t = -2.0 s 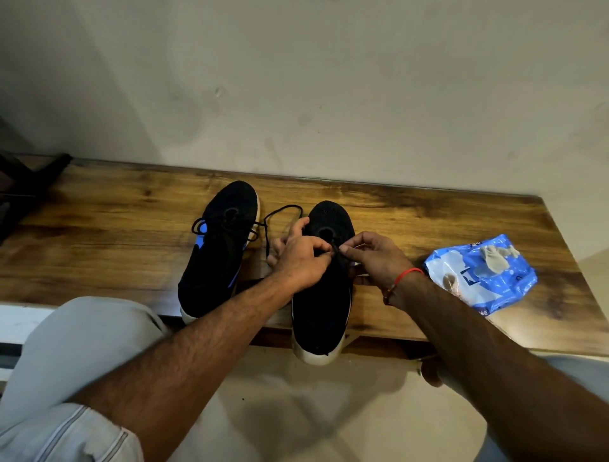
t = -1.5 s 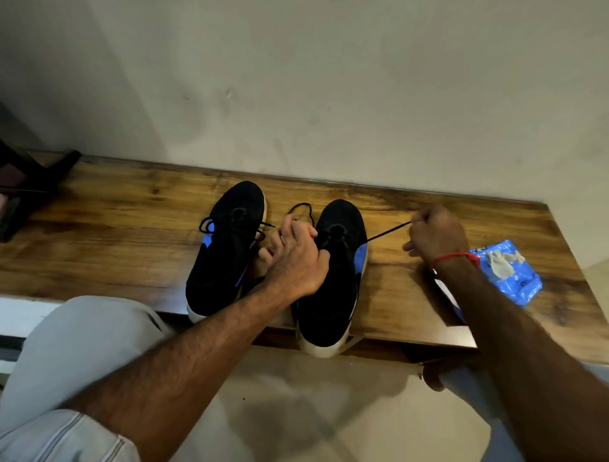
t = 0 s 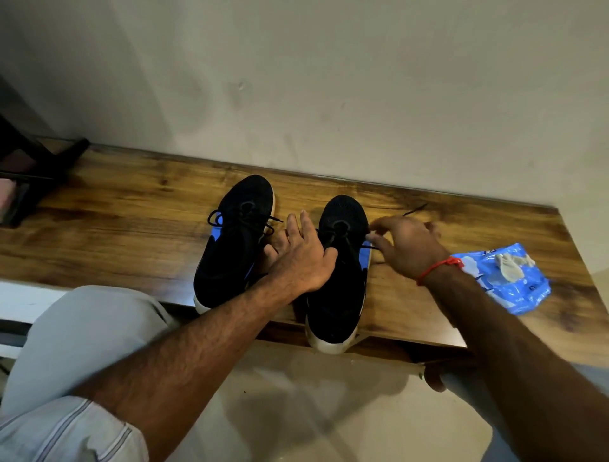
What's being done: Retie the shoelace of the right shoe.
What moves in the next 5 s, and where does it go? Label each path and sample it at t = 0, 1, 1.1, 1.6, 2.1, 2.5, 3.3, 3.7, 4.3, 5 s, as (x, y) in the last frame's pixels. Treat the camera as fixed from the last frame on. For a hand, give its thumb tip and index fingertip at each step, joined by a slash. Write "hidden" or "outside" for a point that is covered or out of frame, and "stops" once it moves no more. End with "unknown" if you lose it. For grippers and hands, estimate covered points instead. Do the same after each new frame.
black shoelace: (348, 241) (342, 242) (341, 243) (342, 239) (346, 231) (368, 181) (441, 37) (421, 46) (345, 242) (344, 237)
left hand: (329, 247)/(301, 208) (323, 243)/(320, 247) (323, 244)/(320, 247) (325, 234)/(323, 234) (323, 217)/(337, 221) (360, 79)/(381, 82) outside outside (291, 246)/(285, 252) (296, 232)/(307, 221)
right hand: (373, 232)/(371, 231) (358, 241)/(357, 243) (356, 240)/(355, 244) (355, 242)/(354, 239) (362, 221)/(359, 232) (446, 49)/(411, 69) outside outside (379, 227)/(377, 231) (364, 227)/(361, 225)

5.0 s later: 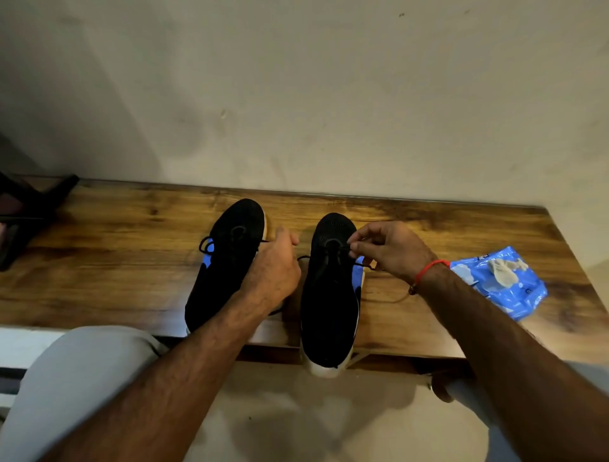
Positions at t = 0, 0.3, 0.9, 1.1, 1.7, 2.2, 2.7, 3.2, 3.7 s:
black shoelace: (335, 256) (335, 255) (325, 256) (323, 255) (325, 255) (322, 259) (302, 267) (300, 274) (308, 269)
left hand: (287, 255)/(296, 243) (332, 261)/(311, 264) (309, 254)/(305, 278) (309, 254)/(307, 276) (316, 256)/(315, 271) (309, 258)/(313, 271) (284, 227)/(290, 236) (302, 271)/(296, 273) (311, 266)/(308, 265)
right hand: (354, 245)/(350, 243) (348, 245)/(345, 243) (323, 266)/(324, 266) (316, 267)/(321, 269) (322, 262)/(328, 265) (319, 267)/(325, 270) (316, 265)/(321, 254) (310, 276)/(314, 263) (314, 274)/(319, 259)

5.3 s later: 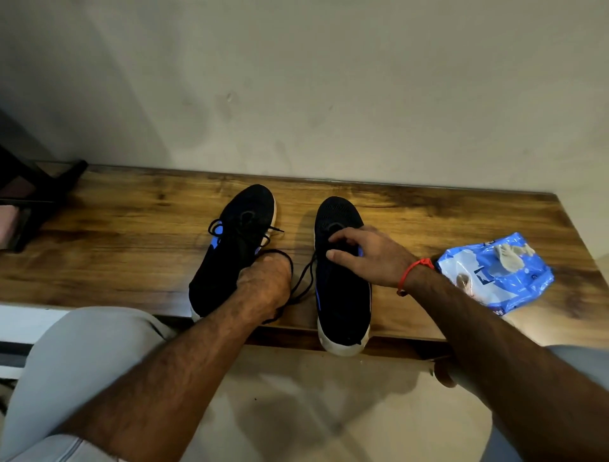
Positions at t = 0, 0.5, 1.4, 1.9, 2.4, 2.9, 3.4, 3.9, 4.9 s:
black shoelace: (308, 264) (315, 251) (334, 247) (341, 250) stops
left hand: (275, 289)/(272, 279) (325, 209)/(324, 205) (350, 246)/(354, 238) (348, 254)/(341, 247) (346, 253)/(339, 249) (347, 248)/(338, 244) (343, 250)/(338, 247) (337, 253)/(338, 236) (334, 251)/(315, 204)
right hand: (331, 251)/(330, 240) (340, 225)/(335, 222) (345, 254)/(346, 254) (356, 255)/(350, 257) (354, 257)/(348, 256) (355, 248)/(348, 253) (353, 247)/(348, 252) (350, 253)/(349, 255) (349, 249)/(347, 249)

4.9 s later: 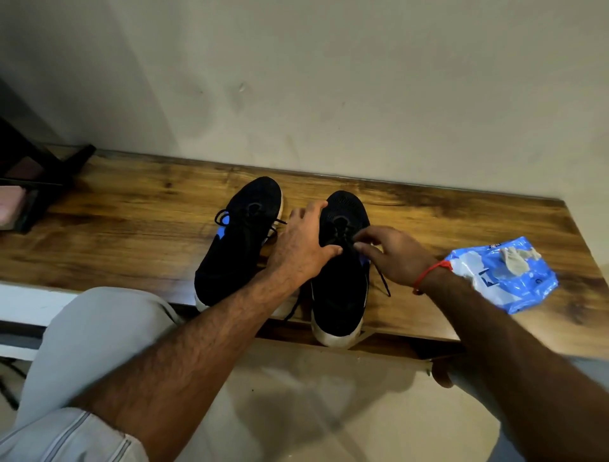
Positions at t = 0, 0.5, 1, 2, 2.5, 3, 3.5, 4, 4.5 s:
black shoelace: (347, 242) (348, 241) (347, 240) (341, 239) (343, 235) (363, 220) (408, 73) (423, 54) (422, 48)
left hand: (341, 247)/(323, 198) (339, 244)/(324, 199) (335, 242)/(325, 200) (321, 247)/(322, 247) (314, 238)/(317, 237) (345, 183)/(361, 176) outside outside outside
right hand: (356, 245)/(353, 245) (359, 248)/(358, 242) (365, 243)/(366, 241) (357, 244)/(355, 239) (366, 241)/(366, 238) (390, 168)/(390, 182) outside outside outside

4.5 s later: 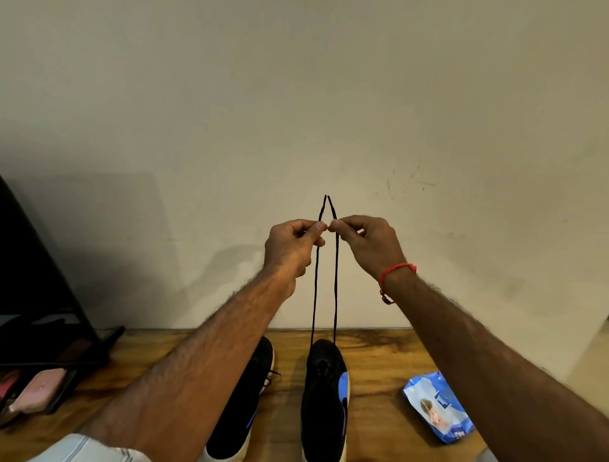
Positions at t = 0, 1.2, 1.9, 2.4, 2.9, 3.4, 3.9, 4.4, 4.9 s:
black shoelace: (325, 281) (324, 372) (318, 379) (318, 378) (310, 380) (296, 374) (303, 373) (292, 381) (301, 391)
left hand: (319, 221)/(323, 225) (323, 388)/(310, 387) (309, 381)/(309, 384) (311, 379)/(311, 384) (305, 378)/(306, 384) (239, 325)/(242, 326) (294, 353)/(298, 368) (277, 333)/(283, 351) (271, 437)/(270, 429)
right hand: (335, 218)/(331, 226) (333, 368)/(330, 364) (316, 386)/(317, 386) (314, 385)/(318, 385) (311, 373)/(313, 372) (311, 388)/(313, 378) (309, 388)/(315, 378) (309, 392)/(312, 380) (332, 370)/(320, 369)

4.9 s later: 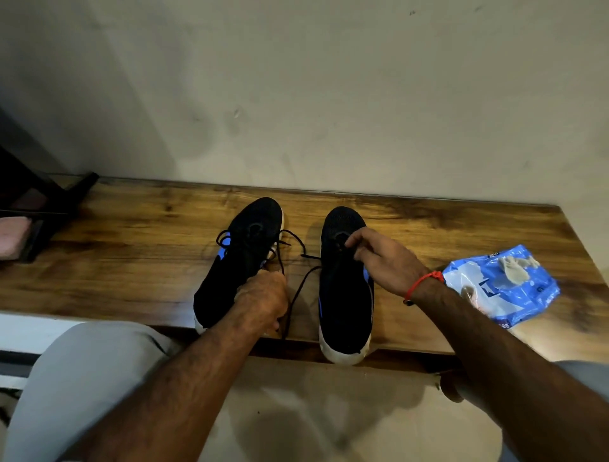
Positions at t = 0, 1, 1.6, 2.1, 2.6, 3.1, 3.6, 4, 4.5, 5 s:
black shoelace: (313, 264) (329, 256) (342, 254) (349, 260) stops
left hand: (275, 308)/(274, 299) (335, 249)/(345, 235) (349, 237)/(349, 234) (354, 270)/(349, 264) (356, 269)/(348, 264) (357, 265)/(348, 261) (355, 267)/(349, 262) stops
right hand: (358, 248)/(341, 246) (345, 270)/(355, 264) (346, 267)/(356, 271) (357, 262)/(359, 270) stops

